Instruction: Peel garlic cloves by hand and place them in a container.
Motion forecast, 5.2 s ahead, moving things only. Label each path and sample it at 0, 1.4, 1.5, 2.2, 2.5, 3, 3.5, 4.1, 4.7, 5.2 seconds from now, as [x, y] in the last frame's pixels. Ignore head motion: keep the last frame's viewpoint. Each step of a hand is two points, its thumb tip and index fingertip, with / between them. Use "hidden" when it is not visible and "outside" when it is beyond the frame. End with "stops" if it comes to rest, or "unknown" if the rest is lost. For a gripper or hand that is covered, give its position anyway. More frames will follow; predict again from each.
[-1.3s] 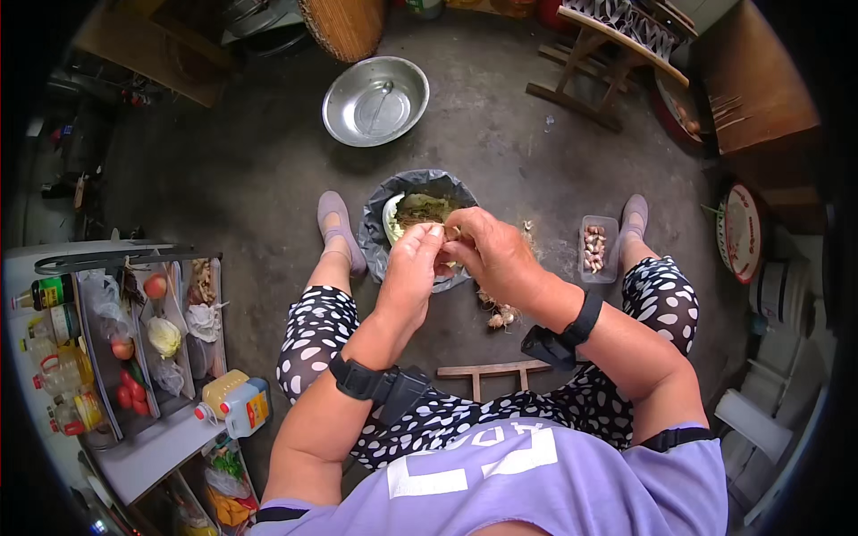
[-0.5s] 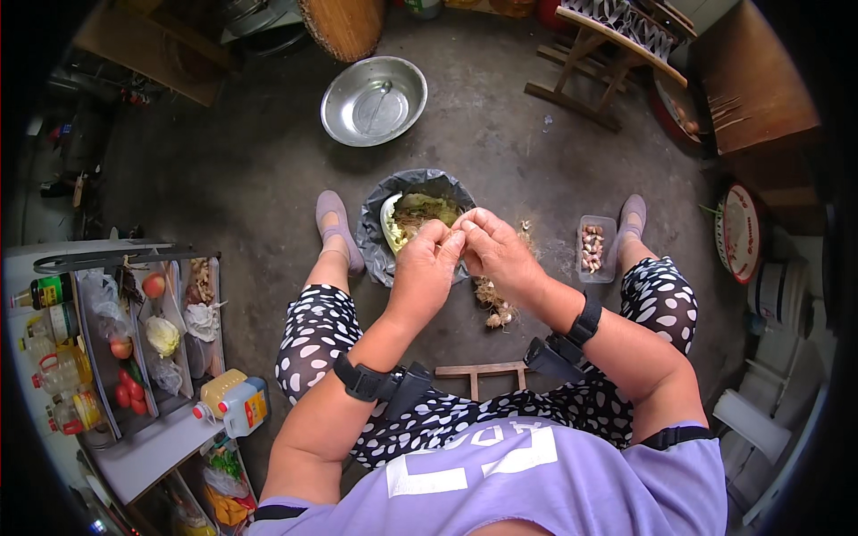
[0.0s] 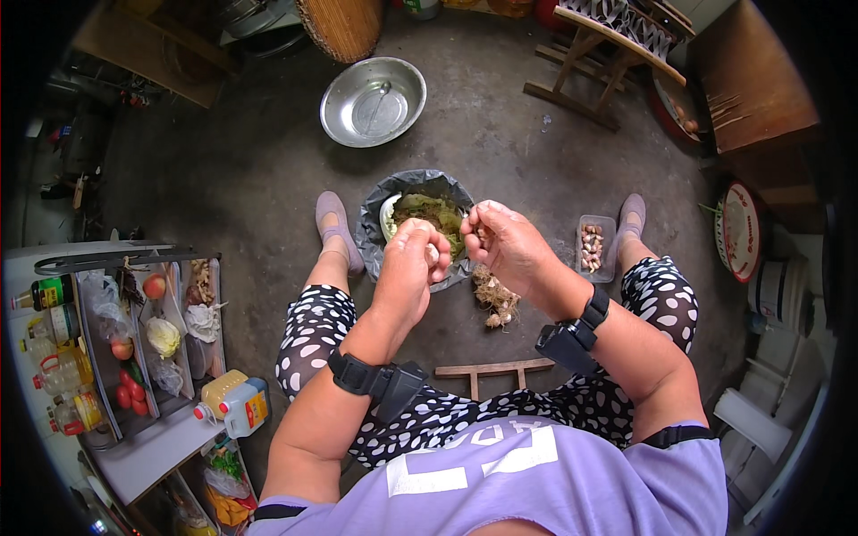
small garlic head broken into cloves: [432, 251] [453, 238] [452, 237] [438, 240] [454, 235] [453, 235] [453, 236] [435, 243] [467, 231] hidden
left hand: [423, 223]/[439, 235] [457, 238]/[458, 216] [463, 242]/[463, 219] [433, 228]/[441, 215] [447, 225]/[455, 235] [453, 228]/[448, 239] [427, 218]/[453, 231] [425, 219]/[451, 219] [421, 207]/[435, 184] [443, 217]/[456, 189]
right hand: [477, 208]/[473, 218] [458, 231]/[456, 230] [461, 229]/[459, 230] [454, 247]/[449, 226] [462, 241]/[464, 230] [457, 247]/[463, 234] [481, 222]/[472, 226] [446, 260]/[452, 228] [478, 217]/[454, 209] [453, 222]/[445, 185]

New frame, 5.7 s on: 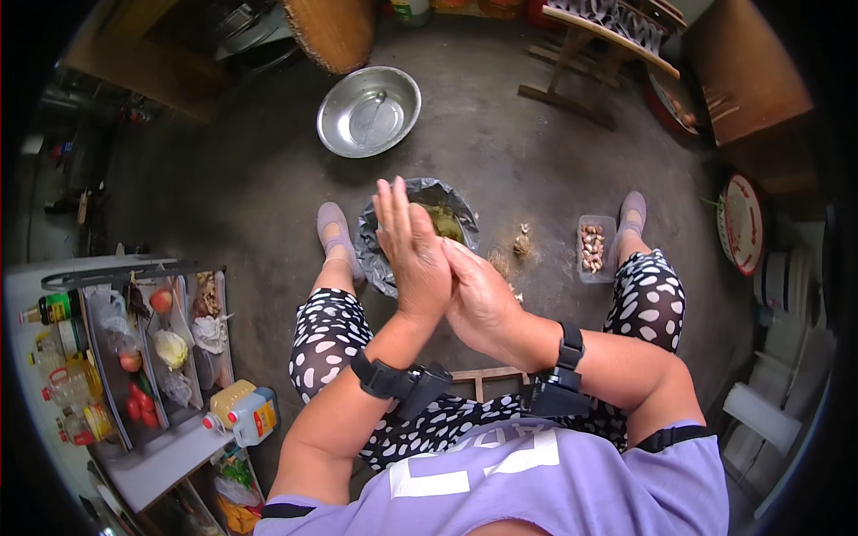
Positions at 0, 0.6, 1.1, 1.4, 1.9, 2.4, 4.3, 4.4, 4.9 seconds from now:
white garlic bulb with dry roots: hidden hidden hidden hidden hidden hidden [501, 254] [506, 248] [469, 246]
left hand: [414, 211]/[400, 183] [418, 217]/[456, 200] [419, 226]/[455, 207] [444, 242]/[479, 235] [472, 234]/[503, 235] [478, 226]/[511, 223] [435, 233]/[445, 230] [456, 250]/[457, 239] [480, 261]/[469, 235]
right hand: [450, 241]/[419, 239] [476, 250]/[432, 230] [440, 250]/[445, 224] [459, 259]/[470, 249] [491, 244]/[503, 247] [490, 218]/[497, 230] [514, 258]/[512, 253] [521, 254]/[518, 247] [495, 257]/[491, 243]

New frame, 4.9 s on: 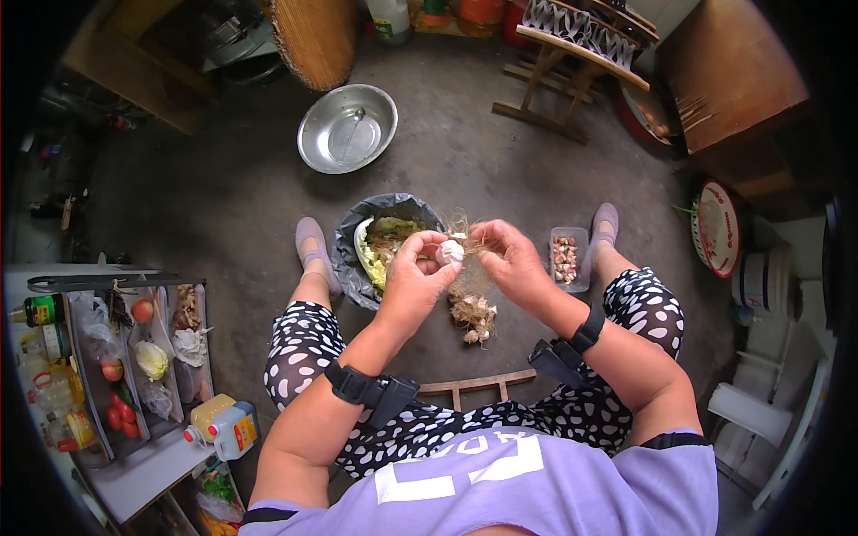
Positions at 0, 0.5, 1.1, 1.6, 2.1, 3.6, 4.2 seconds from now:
white garlic bulb with dry roots: [452, 251] [442, 256] [408, 240] [432, 245] [435, 247] [444, 253] [449, 242]
left hand: [462, 264]/[452, 240] [448, 271]/[444, 246] [419, 251]/[403, 228] [434, 250]/[425, 238] [430, 252]/[430, 250] [427, 253]/[424, 255] [432, 242]/[430, 249]
right hand: [477, 261]/[473, 248] [454, 259]/[461, 253] [451, 252]/[454, 247] [444, 246]/[439, 232] [445, 253]/[441, 237] [450, 260]/[446, 242] [455, 245]/[453, 232]

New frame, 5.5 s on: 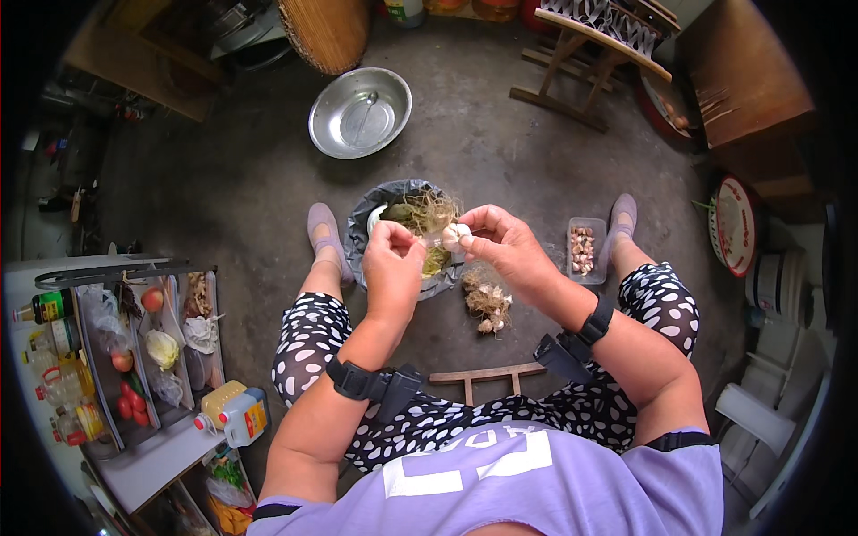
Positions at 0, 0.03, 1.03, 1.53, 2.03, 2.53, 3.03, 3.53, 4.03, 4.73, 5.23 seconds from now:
white garlic bulb with dry roots: [454, 237] [456, 236] [449, 238] [449, 239] [454, 243] [445, 240] [452, 249] [454, 251] [459, 238] [444, 251] [444, 256]
left hand: [420, 236]/[416, 240] [418, 232]/[414, 237] [452, 242]/[443, 237] [451, 243]/[442, 242] [447, 243]/[440, 239] [432, 231]/[435, 235] [445, 232]/[447, 249] [448, 240]/[453, 253] [433, 233]/[449, 230] [460, 259]/[465, 264] [464, 257]/[469, 264]
right hand: [463, 240]/[460, 226] [463, 240]/[461, 225] [469, 245]/[471, 238] [470, 246]/[473, 240] [481, 232]/[487, 229] [458, 246]/[459, 228] [453, 253]/[458, 245] [463, 243]/[461, 247] [481, 218]/[466, 226] [458, 244]/[455, 240] [451, 245]/[460, 234]

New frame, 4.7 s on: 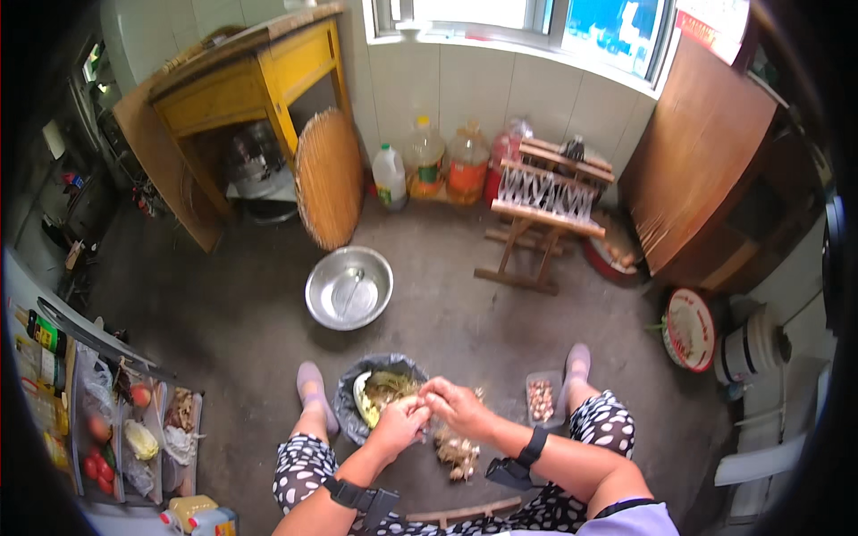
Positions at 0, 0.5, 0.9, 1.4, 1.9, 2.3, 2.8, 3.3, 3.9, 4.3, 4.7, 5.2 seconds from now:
white garlic bulb with dry roots: [417, 403] [417, 407] [404, 385] [412, 391] [416, 390] [414, 396] [414, 397] [412, 394] [418, 395] [415, 395] [419, 401] [422, 400]
left hand: [430, 409]/[434, 413] [433, 408]/[437, 413] [395, 379]/[409, 381] [418, 397]/[420, 387] [418, 392]/[418, 395] [410, 392]/[412, 394] [410, 391]/[413, 390] [401, 386]/[409, 381] [418, 387]/[421, 395] [419, 391]/[421, 400] [415, 388]/[419, 399] [421, 388]/[428, 400]
right hand: [428, 398]/[425, 395] [423, 398]/[429, 390] [443, 379]/[436, 374] [422, 398]/[426, 391] [425, 395]/[426, 394] [425, 395]/[422, 390] [426, 391]/[425, 396] [413, 402]/[414, 407] [421, 399]/[423, 397] [424, 399]/[426, 404] [426, 393]/[426, 402] [432, 390]/[429, 398]

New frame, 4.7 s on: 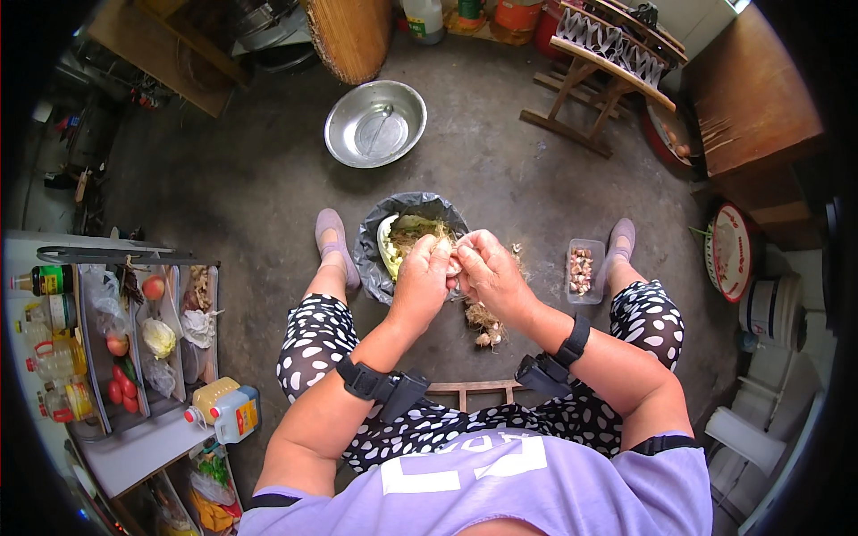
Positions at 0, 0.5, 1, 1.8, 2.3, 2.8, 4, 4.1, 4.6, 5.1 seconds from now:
white garlic bulb with dry roots: [452, 257] [456, 257] [448, 247] [464, 237] [466, 220] [461, 218] [464, 236] [495, 220] [482, 235] [458, 253]
left hand: [448, 240]/[452, 256] [456, 242]/[463, 257] [443, 236]/[449, 247] [467, 237]/[457, 248] [468, 214]/[477, 225] [480, 226]/[475, 239] [444, 234]/[446, 248] [430, 232]/[430, 233] [440, 247]/[431, 250] [454, 242]/[460, 254]
right hand: [461, 248]/[460, 260] [468, 245]/[464, 254] [485, 234]/[477, 237] [469, 246]/[470, 246] [462, 238]/[456, 239] [468, 233]/[452, 242] [483, 222]/[479, 234] [502, 212]/[495, 220] [490, 233]/[483, 238] [483, 246]/[476, 234]

